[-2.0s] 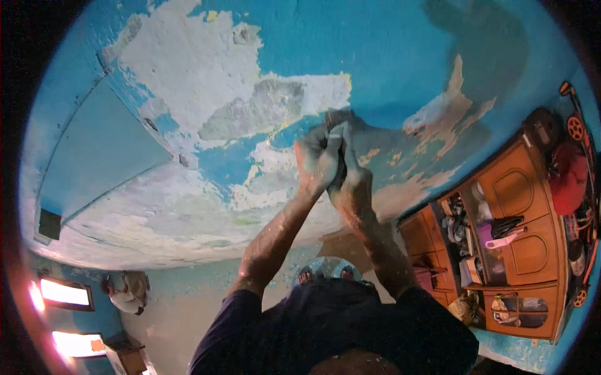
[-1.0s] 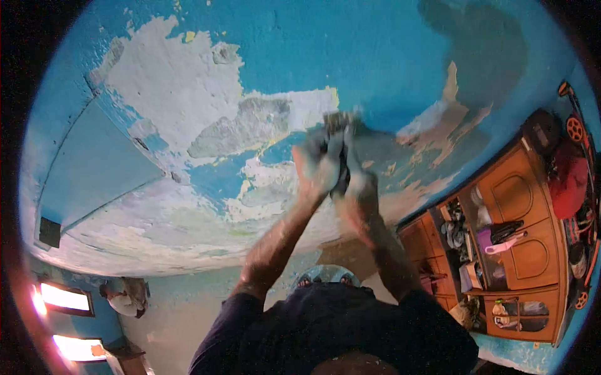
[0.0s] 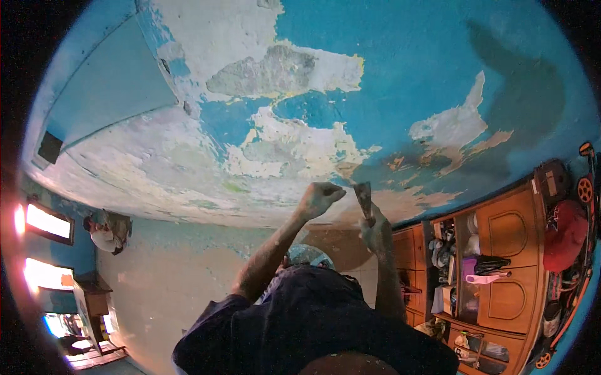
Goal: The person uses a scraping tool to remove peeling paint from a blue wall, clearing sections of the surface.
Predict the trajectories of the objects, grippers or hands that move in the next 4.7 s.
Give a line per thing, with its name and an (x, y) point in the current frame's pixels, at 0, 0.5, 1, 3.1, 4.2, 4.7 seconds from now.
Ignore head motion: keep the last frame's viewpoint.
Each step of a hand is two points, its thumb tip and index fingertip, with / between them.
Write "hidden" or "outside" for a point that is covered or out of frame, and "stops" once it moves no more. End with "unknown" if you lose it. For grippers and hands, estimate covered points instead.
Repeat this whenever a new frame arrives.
metal paint scraper with orange handle: (364, 201) (329, 120) (326, 103) (269, 160) (271, 168) (284, 180)
left hand: (342, 197)/(339, 186) (324, 119)/(339, 119) (323, 104)/(328, 114) (271, 150)/(278, 155) (267, 168)/(277, 167) (270, 173)/(276, 171)
right hand: (366, 218)/(367, 202) (321, 164)/(337, 132) (313, 147)/(328, 115) (271, 169)/(274, 160) (262, 189)/(275, 169) (297, 184)/(298, 177)

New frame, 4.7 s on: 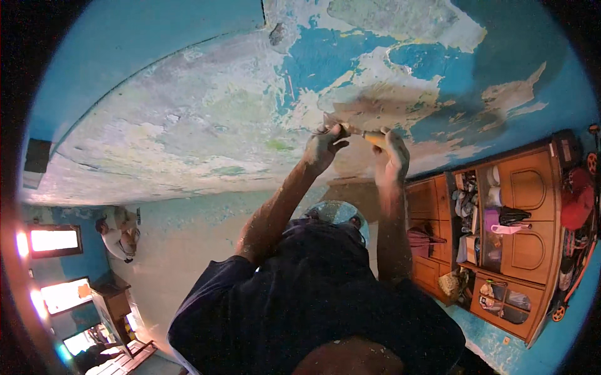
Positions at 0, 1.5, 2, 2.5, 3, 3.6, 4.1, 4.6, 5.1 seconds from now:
metal paint scraper with orange handle: (357, 132) (357, 128) (350, 123) (361, 109) (368, 116) (356, 126) (372, 115) (383, 111) (381, 120)
left hand: (335, 126)/(341, 123) (358, 123)/(368, 124) (355, 113)/(364, 118) (365, 106)/(375, 111) (370, 110)/(376, 112) (366, 124)/(368, 125) (368, 109)/(377, 115) (385, 108)/(392, 111) (379, 118)/(386, 121)
right hand: (380, 136)/(376, 128) (367, 140)/(368, 131) (370, 112)/(370, 129) (391, 114)/(392, 132) (380, 112)/(384, 121) (374, 123)/(380, 139) (386, 114)/(386, 127) (415, 122)/(415, 140) (398, 121)/(401, 131)

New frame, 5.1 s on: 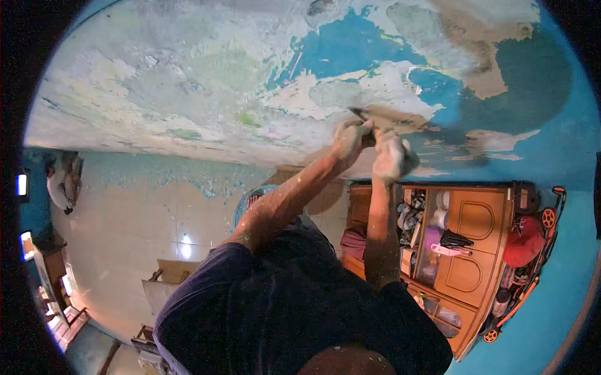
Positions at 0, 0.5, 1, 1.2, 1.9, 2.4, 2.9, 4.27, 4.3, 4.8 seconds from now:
metal paint scraper with orange handle: (368, 125) (389, 118) (351, 107) (339, 97) (336, 100) (346, 86) (317, 116) (322, 107) (321, 106) (334, 112)
left hand: (365, 122)/(371, 127) (387, 119)/(393, 124) (348, 110)/(353, 118) (342, 97)/(340, 111) (335, 99)/(336, 114) (353, 88)/(343, 100) (318, 110)/(319, 120) (320, 93)/(329, 106) (318, 93)/(328, 105) (330, 108)/(337, 114)
right hand: (388, 132)/(386, 142) (404, 145)/(399, 149) (339, 133)/(326, 134) (319, 114)/(318, 111) (316, 117)/(322, 107) (321, 105)/(316, 105) (306, 129)/(298, 129) (315, 117)/(312, 121) (312, 124)/(309, 130) (342, 140)/(345, 143)

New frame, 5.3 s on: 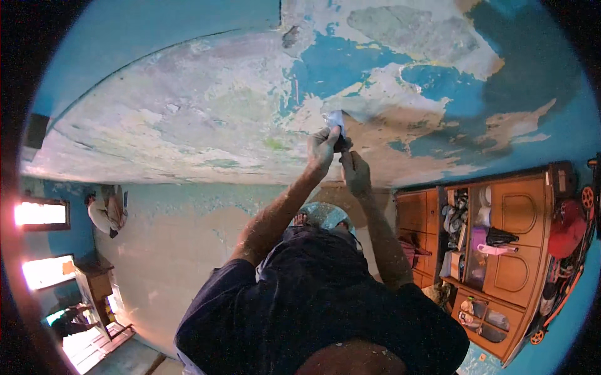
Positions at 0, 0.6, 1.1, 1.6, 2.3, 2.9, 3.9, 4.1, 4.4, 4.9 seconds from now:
metal paint scraper with orange handle: (339, 132) (325, 125) (327, 114) (323, 126) (318, 132) (323, 122) (332, 106) (334, 102) (334, 105) (334, 112)
left hand: (337, 125)/(343, 132) (330, 119)/(332, 132) (331, 114)/(335, 121) (326, 123)/(329, 130) (321, 130)/(327, 137) (326, 116)/(331, 128) (333, 113)/(334, 123) (339, 107)/(339, 117) (341, 110)/(340, 122) (339, 113)/(341, 124)
right hand: (341, 154)/(342, 159) (315, 147)/(316, 139) (315, 143)/(315, 138) (316, 145)/(313, 138) (316, 151)/(321, 135) (314, 143)/(320, 131) (308, 144)/(305, 142) (310, 138)/(305, 139) (313, 143)/(308, 144) (327, 143)/(327, 133)

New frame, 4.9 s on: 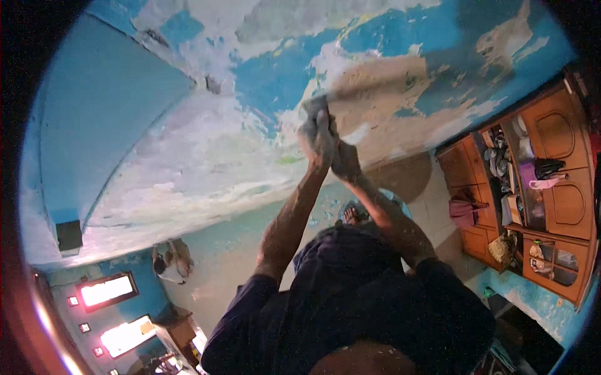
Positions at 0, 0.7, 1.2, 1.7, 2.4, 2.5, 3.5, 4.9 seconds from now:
metal paint scraper with orange handle: (317, 111) (321, 97) (326, 88) (329, 100) (326, 101) (326, 93) (315, 99) (327, 103)
left hand: (320, 111)/(329, 120) (324, 99)/(339, 106) (328, 88)/(342, 99) (331, 97)/(344, 109) (329, 96)/(340, 110) (326, 94)/(339, 107) (309, 100)/(323, 101) (315, 126)/(329, 122)
right hand: (326, 143)/(323, 133) (336, 129)/(331, 121) (336, 132)/(339, 131) (339, 139)/(338, 130) (332, 140)/(330, 137) (332, 132)/(328, 129) (321, 102)/(314, 108) (327, 108)/(323, 110)

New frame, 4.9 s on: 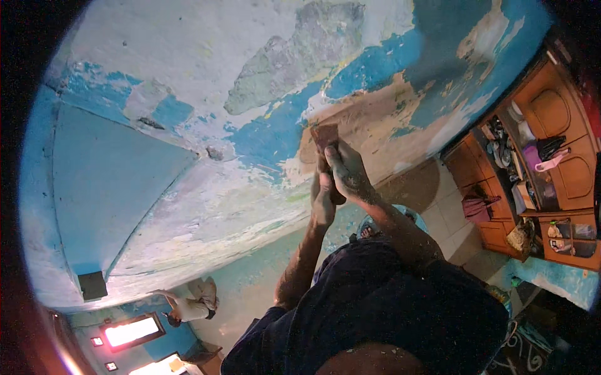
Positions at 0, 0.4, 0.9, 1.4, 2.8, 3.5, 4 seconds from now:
metal paint scraper with orange handle: (327, 142) (324, 138) (330, 137) (349, 148) (342, 121) (336, 138) (325, 133)
left hand: (318, 167)/(332, 160) (342, 171)/(342, 171) (350, 170)/(349, 163) (338, 164)/(339, 144) (327, 120)/(339, 112) (330, 138)/(340, 136) (319, 134)/(328, 135)
right hand: (327, 148)/(323, 150) (322, 135)/(320, 149) (326, 134)/(327, 153) (345, 142)/(343, 150) (347, 130)/(347, 121) (341, 149)/(339, 152) (329, 143)/(322, 145)

